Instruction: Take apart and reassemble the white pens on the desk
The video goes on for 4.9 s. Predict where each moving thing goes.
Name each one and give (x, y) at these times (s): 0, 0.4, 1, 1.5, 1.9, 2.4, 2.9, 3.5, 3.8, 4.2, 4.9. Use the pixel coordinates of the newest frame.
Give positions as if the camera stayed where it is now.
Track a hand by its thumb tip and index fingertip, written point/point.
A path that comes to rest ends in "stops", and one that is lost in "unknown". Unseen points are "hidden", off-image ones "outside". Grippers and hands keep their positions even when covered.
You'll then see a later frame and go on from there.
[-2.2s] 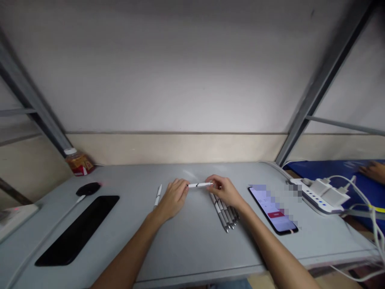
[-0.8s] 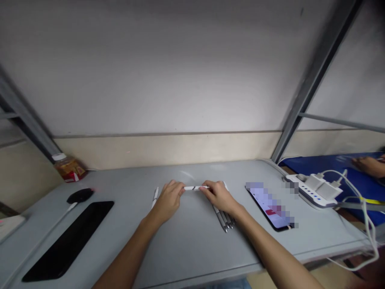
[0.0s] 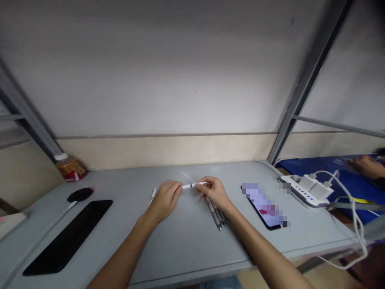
white pen with grey grip: (186, 186) (208, 193) (207, 195) (202, 200) (206, 207) stops
white pen with grey grip: (152, 201) hidden hidden hidden (157, 201) (172, 196) (183, 198) (185, 192) (185, 190) stops
left hand: (182, 189)/(184, 192) (172, 184)/(171, 187) (161, 187)/(161, 187) (157, 191)/(156, 189) (161, 194)/(161, 191) (178, 192)/(181, 188) (191, 199)/(195, 193) (188, 194)/(189, 197) (185, 191)/(187, 195) (179, 192)/(182, 199) (185, 192)/(186, 194)
right hand: (196, 185)/(198, 187) (207, 173)/(203, 170) (205, 175)/(203, 172) (198, 184)/(195, 182) (198, 194)/(199, 191) (198, 197)/(198, 188) (192, 190)/(191, 196) (198, 184)/(200, 197) (199, 181)/(202, 196) (199, 184)/(203, 196) (199, 188)/(199, 186)

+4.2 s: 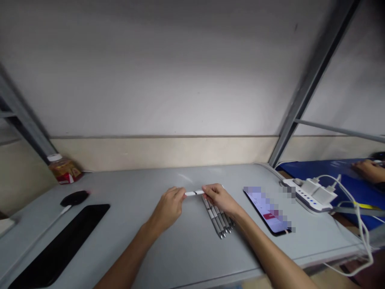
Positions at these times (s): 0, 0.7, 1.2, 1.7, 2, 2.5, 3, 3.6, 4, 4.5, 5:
white pen with grey grip: (188, 194) (190, 193) (191, 195) (190, 198) (191, 197) (192, 196) (193, 194) (194, 188) (195, 189) (194, 190) (192, 193)
left hand: (182, 196)/(184, 203) (188, 196)/(189, 198) (187, 196)/(188, 200) (187, 197)/(185, 206) (187, 196)/(185, 205) (190, 199)/(189, 203) (187, 198)/(192, 196) (183, 194)/(188, 192) (184, 194)/(188, 193) (185, 195)/(189, 194) (188, 196)/(190, 197)
right hand: (203, 188)/(206, 200) (202, 192)/(202, 189) (201, 193)/(198, 194) (202, 198)/(197, 197) (200, 195)/(196, 198) (200, 198)/(197, 194) (204, 195)/(200, 193) (207, 186)/(202, 183) (208, 187)/(202, 185) (207, 189)/(201, 187) (201, 195)/(197, 192)

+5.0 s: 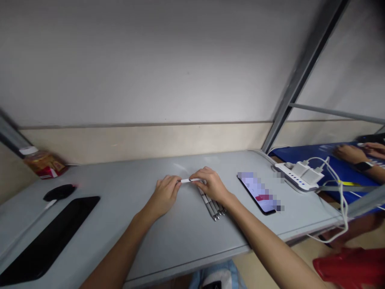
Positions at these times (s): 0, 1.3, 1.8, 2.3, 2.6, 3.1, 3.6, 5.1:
white pen with grey grip: (185, 181) (182, 179) (180, 182) (183, 183) (181, 183) (181, 183) (182, 185) (209, 178)
left hand: (180, 184)/(182, 185) (178, 182)/(180, 185) (178, 184)/(180, 188) (179, 185)/(179, 189) (179, 184)/(179, 189) (179, 184)/(181, 189) (176, 187)/(178, 194) (169, 188)/(174, 186)
right hand: (193, 182)/(189, 180) (196, 177)/(197, 183) (195, 183)/(194, 179) (196, 184)/(196, 184) (194, 183)/(195, 181) (193, 185)/(193, 182) (193, 182)/(194, 187) (207, 162)/(205, 158)

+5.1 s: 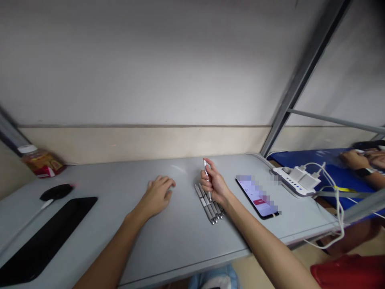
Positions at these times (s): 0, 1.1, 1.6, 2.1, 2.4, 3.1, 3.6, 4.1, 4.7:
white pen with grey grip: (208, 181) (205, 182) (200, 195) (199, 200) (198, 203) hidden hidden hidden hidden
bunch of white pens: (212, 202) (212, 202) (212, 202) (212, 202) (212, 202) (208, 205) (211, 206) (211, 206) (201, 199)
left hand: (167, 190)/(172, 188) (163, 183)/(167, 181) (164, 185)/(167, 183) (165, 186)/(168, 184) (166, 186)/(169, 185) (166, 188)/(170, 186) (167, 188)/(170, 187) (168, 188)/(172, 187) (179, 189)/(181, 190)
right hand: (206, 165)/(204, 161) (202, 168)/(200, 161) (191, 181)/(191, 179) (190, 184)/(188, 180) (189, 190)/(189, 185) (192, 198)/(199, 176) (202, 194)/(201, 178) (206, 193)/(198, 179) (194, 188)/(188, 176)

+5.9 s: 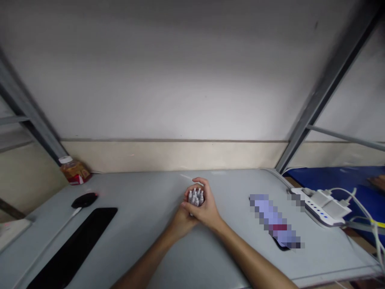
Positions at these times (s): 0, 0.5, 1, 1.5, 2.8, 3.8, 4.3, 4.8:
bunch of white pens: (196, 198) (197, 204) (194, 204) (193, 208) (193, 219) stops
right hand: (183, 205)/(193, 183) (188, 199)/(193, 188) (191, 199)/(200, 177) (192, 195)/(195, 188) (198, 200)/(198, 189) (199, 201)/(197, 192) (202, 201)/(196, 193) (203, 201)/(195, 192)

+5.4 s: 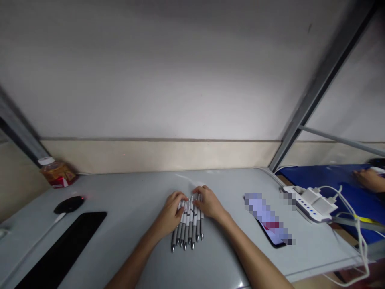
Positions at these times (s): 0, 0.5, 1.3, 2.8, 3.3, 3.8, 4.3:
bunch of white pens: (188, 222) (187, 223) (174, 225) stops
white pen with grey grip: hidden (200, 220) (198, 208) (192, 202) (192, 211) (189, 210) (191, 206)
left hand: (181, 207)/(189, 202) (192, 213)/(193, 203) (186, 213)/(190, 203) (186, 204)/(189, 206) (190, 209)/(192, 214) (187, 207)/(186, 216) (190, 208)/(193, 207)
right hand: (196, 202)/(193, 193) (199, 202)/(191, 196) (200, 189)/(196, 182) (202, 205)/(199, 206) (194, 214)/(195, 223) (190, 214)/(193, 217) (195, 208)/(194, 208)

